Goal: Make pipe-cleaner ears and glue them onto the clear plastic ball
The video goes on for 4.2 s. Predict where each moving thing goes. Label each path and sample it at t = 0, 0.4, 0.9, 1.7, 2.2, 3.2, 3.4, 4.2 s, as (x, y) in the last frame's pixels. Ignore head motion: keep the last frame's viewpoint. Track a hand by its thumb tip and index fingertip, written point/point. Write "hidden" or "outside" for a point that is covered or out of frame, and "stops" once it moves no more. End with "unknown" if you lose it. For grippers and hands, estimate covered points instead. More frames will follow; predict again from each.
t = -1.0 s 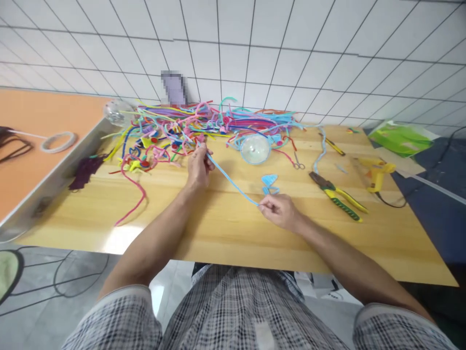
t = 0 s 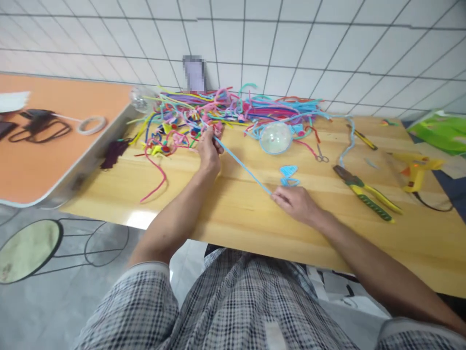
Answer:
long light-blue pipe cleaner: (244, 166) (240, 185) (255, 158) (292, 138) (317, 142) (335, 148) (343, 151) (302, 230)
light-blue triangular pipe-cleaner ear frame: (290, 182) (290, 182) (290, 182) (290, 182) (290, 182) (289, 182) (290, 181) (273, 175)
left hand: (208, 119)/(214, 136) (224, 115)/(231, 138) (210, 107)/(231, 128) (238, 111)/(238, 123) unknown
right hand: (273, 195)/(276, 203) (273, 200)/(271, 202) (274, 190)/(275, 195) (283, 183)/(287, 190) (288, 177)/(293, 184) (304, 167)/(296, 170) (308, 169)/(299, 168) (285, 188)/(271, 182)

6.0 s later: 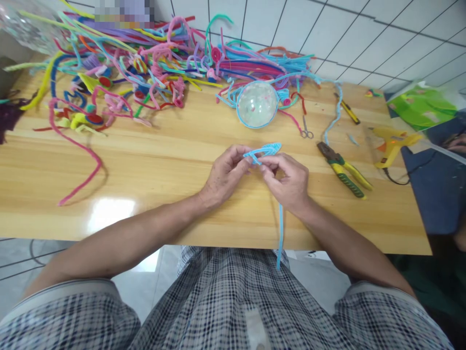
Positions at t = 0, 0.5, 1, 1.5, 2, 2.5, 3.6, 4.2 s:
right hand: (263, 165)/(255, 165) (269, 163)/(259, 163) (268, 165)/(253, 160) (266, 166)/(251, 162) (254, 166)/(263, 166) (253, 166)/(265, 168) (253, 168)/(265, 170) (256, 171)/(264, 174)

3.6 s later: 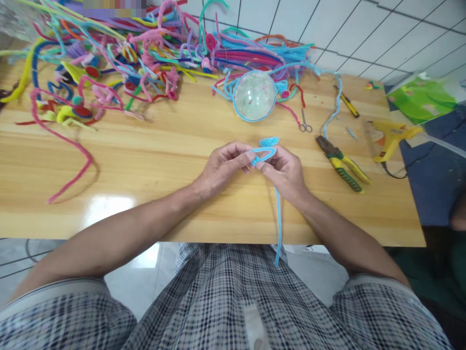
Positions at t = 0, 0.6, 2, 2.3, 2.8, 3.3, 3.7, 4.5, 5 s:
long light-blue pipe cleaner: (279, 204) (280, 204) (279, 196) (277, 194) (282, 202) (284, 204) (283, 206) (290, 209) (288, 197)
left hand: (260, 155)/(254, 157) (256, 152)/(250, 158) (252, 144)/(256, 162) (252, 142)/(255, 162) (259, 159)/(255, 156) (258, 153)/(253, 157) (255, 150)/(249, 158) (250, 160)/(257, 155) (247, 154)/(251, 157)
right hand: (250, 162)/(263, 165) (253, 166)/(261, 169) (255, 163)/(256, 167) (256, 162)/(256, 168) (258, 154)/(263, 164) (255, 158)/(263, 166) (251, 160)/(259, 166) (257, 158)/(264, 163) (263, 149)/(260, 161)

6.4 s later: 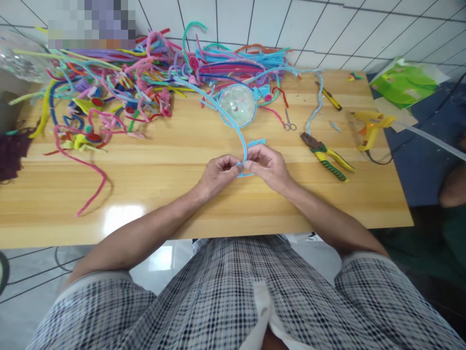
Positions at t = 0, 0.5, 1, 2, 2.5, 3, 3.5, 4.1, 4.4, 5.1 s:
long light-blue pipe cleaner: (221, 109) (240, 219) (240, 226) (247, 206) (250, 203) (258, 206) (270, 202) (267, 198) stops
light-blue triangular pipe-cleaner ear frame: (245, 170) (238, 161) (241, 155) (237, 152) (237, 153) (243, 156) stops
left hand: (249, 168)/(239, 170) (240, 158)/(236, 162) (240, 154)/(237, 158) (235, 148)/(231, 154) (235, 149)/(231, 156) (236, 151)/(233, 156) (241, 157)/(240, 161) (237, 151)/(233, 156) (238, 152)/(233, 158) (233, 148)/(234, 161)
right hand: (240, 164)/(245, 161) (242, 165)/(239, 166) (241, 165)/(237, 164) (237, 164)/(243, 163) (233, 167)/(239, 171) (238, 164)/(241, 167) (245, 158)/(244, 166) (240, 160)/(246, 165) stops

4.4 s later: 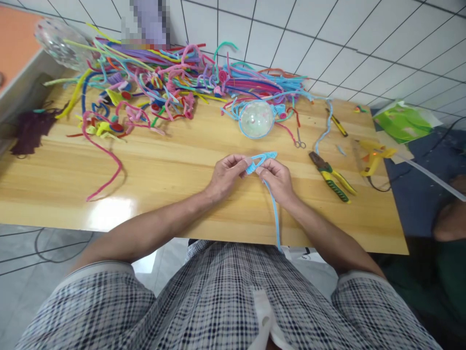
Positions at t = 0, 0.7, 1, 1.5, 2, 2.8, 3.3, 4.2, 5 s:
long light-blue pipe cleaner: (276, 209) (276, 210) (277, 211) (277, 210) (284, 213) (293, 139) (281, 120) (298, 115) (295, 221)
light-blue triangular pipe-cleaner ear frame: (256, 163) (257, 165) (259, 164) (257, 165) (263, 163) (256, 171) (256, 175) (258, 180) (253, 168)
left hand: (256, 160)/(248, 166) (254, 156)/(249, 168) (258, 162)/(250, 165) (256, 162)/(250, 168) (254, 174)/(262, 171) (265, 175)/(254, 173) (262, 174)/(255, 174) (259, 177)/(257, 180) (261, 165)/(253, 171)
right hand: (253, 168)/(261, 175) (254, 170)/(261, 175) (252, 169)/(263, 175) (254, 170)/(261, 175) (260, 172)/(262, 173) (256, 170)/(263, 170) (255, 170)/(257, 170) (258, 169)/(260, 170) (255, 176)/(250, 176)

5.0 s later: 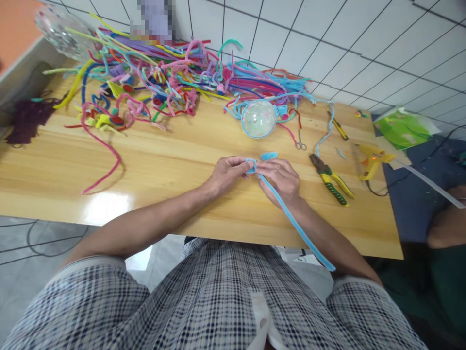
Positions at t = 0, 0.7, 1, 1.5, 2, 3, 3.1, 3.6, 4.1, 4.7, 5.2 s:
long light-blue pipe cleaner: (293, 222) (284, 219) (276, 212) (261, 205) (267, 209) (275, 214) (279, 213) (290, 210) (289, 212) (290, 208) (284, 206)
left hand: (261, 164)/(253, 170) (260, 163)/(254, 166) (257, 158)/(251, 162) (264, 169)/(256, 164) (262, 169)/(256, 163) (263, 171)/(259, 166) (263, 169)/(259, 167) (263, 171)/(254, 168) (262, 168)/(254, 170) (263, 167)/(250, 173) (269, 183)/(251, 174)
right hand: (255, 176)/(250, 175) (255, 176)/(249, 175) (261, 166)/(262, 166) (249, 171)/(257, 173) (250, 174)/(258, 175) (255, 173)/(258, 173) (256, 174)/(258, 173) (257, 173)/(260, 175) (256, 173)/(264, 178) stops

